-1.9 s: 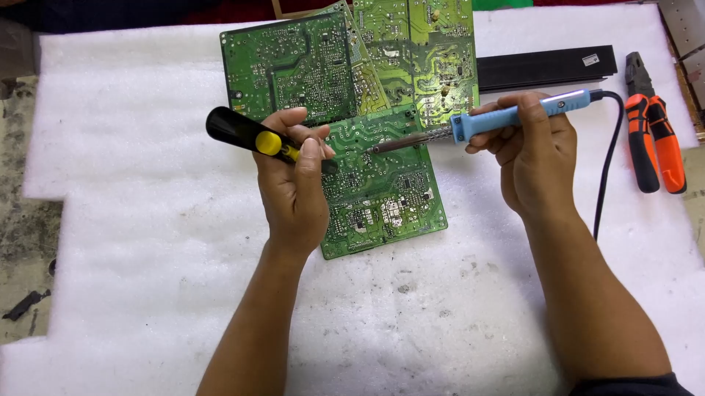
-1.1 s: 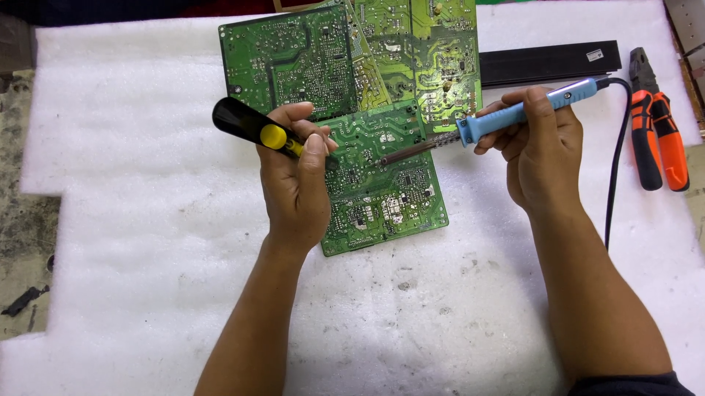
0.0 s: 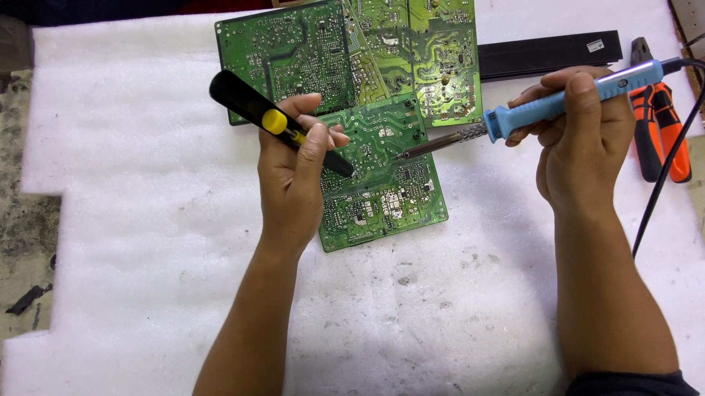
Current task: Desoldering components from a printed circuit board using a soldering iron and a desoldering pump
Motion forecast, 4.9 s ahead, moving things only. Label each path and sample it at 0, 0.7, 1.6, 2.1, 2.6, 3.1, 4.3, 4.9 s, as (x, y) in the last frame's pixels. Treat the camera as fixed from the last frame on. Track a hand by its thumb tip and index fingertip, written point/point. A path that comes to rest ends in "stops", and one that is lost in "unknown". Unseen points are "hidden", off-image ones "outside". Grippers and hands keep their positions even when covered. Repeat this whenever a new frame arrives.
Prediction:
blue soldering iron: (524, 116) (486, 112) (521, 105) (525, 107) (508, 113) (480, 132) (506, 17) (485, 129)
black and yellow desoldering pump: (282, 126) (302, 129) (301, 127) stops
left hand: (318, 129)/(315, 102) (340, 141)/(338, 106) (338, 139)/(336, 105) (336, 139)/(334, 103) stops
right hand: (579, 75)/(545, 86) (536, 81)/(503, 93) (574, 59)/(542, 79) (575, 58)/(544, 81) (550, 68)/(521, 89) (521, 85)/(493, 104) outside (524, 118)/(512, 113)

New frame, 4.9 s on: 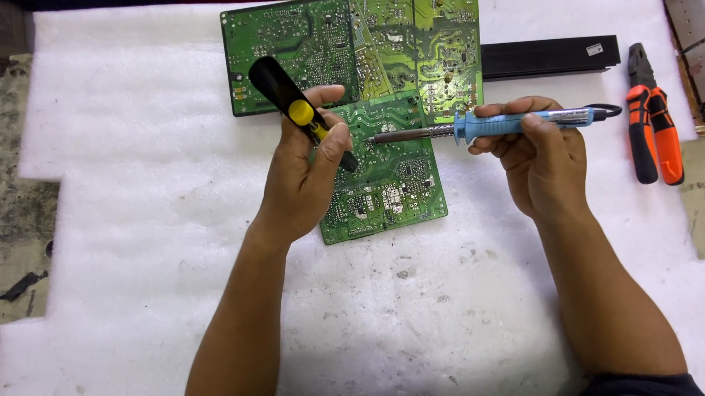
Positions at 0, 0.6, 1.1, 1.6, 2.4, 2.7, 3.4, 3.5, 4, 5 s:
blue soldering iron: (486, 126) (489, 126) (504, 136) (493, 124) (485, 130) (497, 130) (491, 123) (484, 128) (513, 132) (487, 134)
black and yellow desoldering pump: (303, 116) (301, 116) (301, 116) (272, 107) (271, 112) (278, 113) (280, 111) stops
left hand: (338, 132)/(338, 95) (337, 130)/(337, 93) (338, 130)/(337, 92) (308, 117)/(310, 82) (312, 120)/(315, 91) (319, 123)/(322, 94) stops
right hand: (524, 116)/(512, 111) (529, 116)/(514, 114) (546, 115)/(528, 114) (537, 114)/(520, 110) (530, 119)/(510, 115) (542, 116)/(522, 111) (535, 113)/(516, 110) (531, 115)/(511, 114) (558, 114)/(540, 110) (532, 122)/(515, 118)

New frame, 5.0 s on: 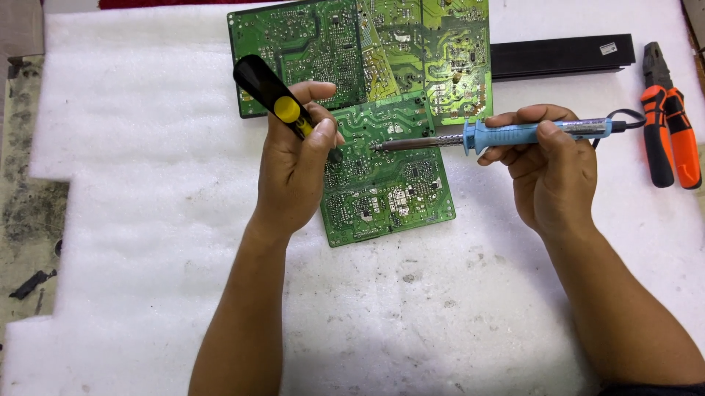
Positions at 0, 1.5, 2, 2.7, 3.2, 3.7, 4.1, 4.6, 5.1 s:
blue soldering iron: (496, 135) (491, 134) (514, 135) (498, 133) (493, 127) (477, 113) (476, 133) (482, 132) (510, 136)
black and yellow desoldering pump: (289, 111) (291, 110) (296, 109) (293, 107) (298, 107) (303, 109) (295, 102) (287, 118) (278, 114)
left hand: (325, 124)/(331, 93) (326, 122)/(331, 90) (329, 121)/(335, 91) (328, 120)/(335, 90) (330, 118)/(334, 86) (333, 121)/(335, 94) (325, 110)/(327, 84) (322, 127)/(320, 99) (314, 122)/(313, 92)
right hand: (543, 123)/(526, 119) (540, 121)/(521, 118) (558, 111)/(540, 108) (531, 123)/(524, 115) (514, 122)/(521, 106) (503, 100)/(509, 92) (499, 118)/(510, 104) (511, 123)/(517, 103) (538, 122)/(545, 101)

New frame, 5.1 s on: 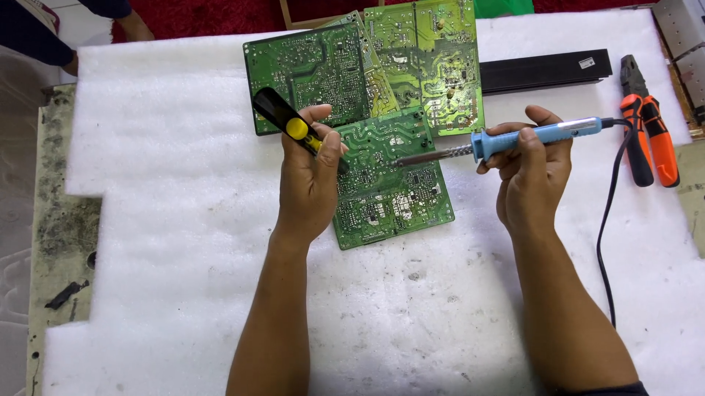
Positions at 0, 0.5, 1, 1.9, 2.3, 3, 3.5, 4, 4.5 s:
blue soldering iron: (501, 143) (483, 138) (491, 136) (447, 138) (435, 140) (478, 130) (504, 126) (511, 129) (499, 128)
black and yellow desoldering pump: (300, 131) (249, 130) (240, 132) (225, 134) (224, 134) (232, 134) (256, 135) (274, 133) (274, 132)
left hand: (331, 137)/(329, 112) (271, 124)/(262, 102) (265, 124)/(250, 102) (249, 124)/(232, 101) (248, 124)/(231, 103) (256, 124)/(239, 103) (284, 126)/(269, 103) (306, 127)/(292, 100) (308, 127)/(295, 99)
right hand: (525, 131)/(531, 112) (511, 131)/(512, 116) (517, 130)/(517, 115) (474, 136)/(469, 123) (462, 138)/(458, 125) (506, 126)/(501, 115) (533, 123)/(530, 113) (541, 122)/(538, 114) (531, 121)/(527, 114)

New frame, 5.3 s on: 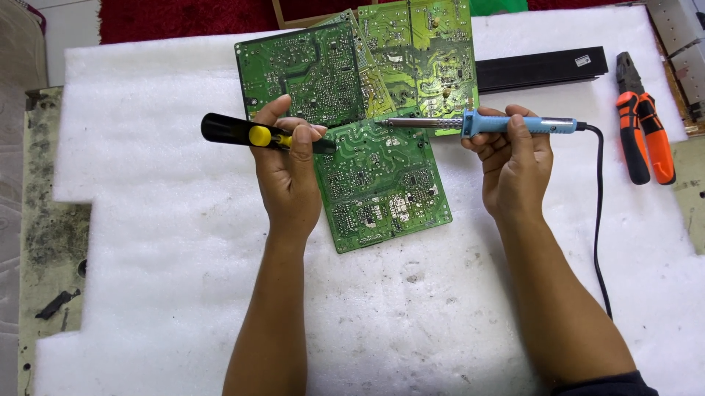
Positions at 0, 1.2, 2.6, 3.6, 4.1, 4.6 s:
blue soldering iron: (488, 124) (456, 134) (511, 128) (479, 142) stops
black and yellow desoldering pump: (267, 136) (219, 138) (278, 134) stops
left hand: (300, 132)/(287, 103) (240, 126)/(226, 106) (312, 134)/(296, 100) stops
right hand: (517, 118)/(512, 110) (484, 127)/(478, 118) (539, 114)/(532, 112) (502, 124)/(496, 121) stops

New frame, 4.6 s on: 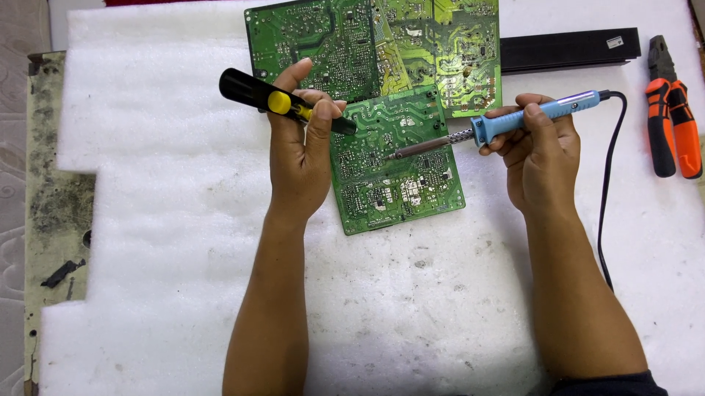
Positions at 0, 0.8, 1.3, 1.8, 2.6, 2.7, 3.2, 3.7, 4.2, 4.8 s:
blue soldering iron: (501, 124) (469, 137) (485, 138) (511, 130) (484, 136) (469, 141) (452, 148) (491, 136) (518, 126) (512, 127)
black and yellow desoldering pump: (285, 105) (283, 104) (305, 115) (324, 120) (324, 123) (305, 117) (298, 116) (289, 113) (317, 113) (317, 113)
left hand: (322, 107)/(307, 67) (321, 106)/(304, 66) (341, 135)/(339, 91) (357, 143)/(358, 96) (356, 145)/(359, 99) (339, 139)/(340, 93) (334, 137)/(332, 90) (327, 129)/(324, 83) (353, 127)/(346, 82) (352, 126)/(342, 81)
right hand: (529, 106)/(522, 102) (496, 124)/(489, 115) (515, 118)/(507, 113) (537, 106)/(528, 103) (509, 115)/(501, 111) (496, 121)/(487, 116) (481, 131)/(471, 123) (517, 121)/(514, 107) (547, 114)/(545, 101) (536, 116)/(534, 104)

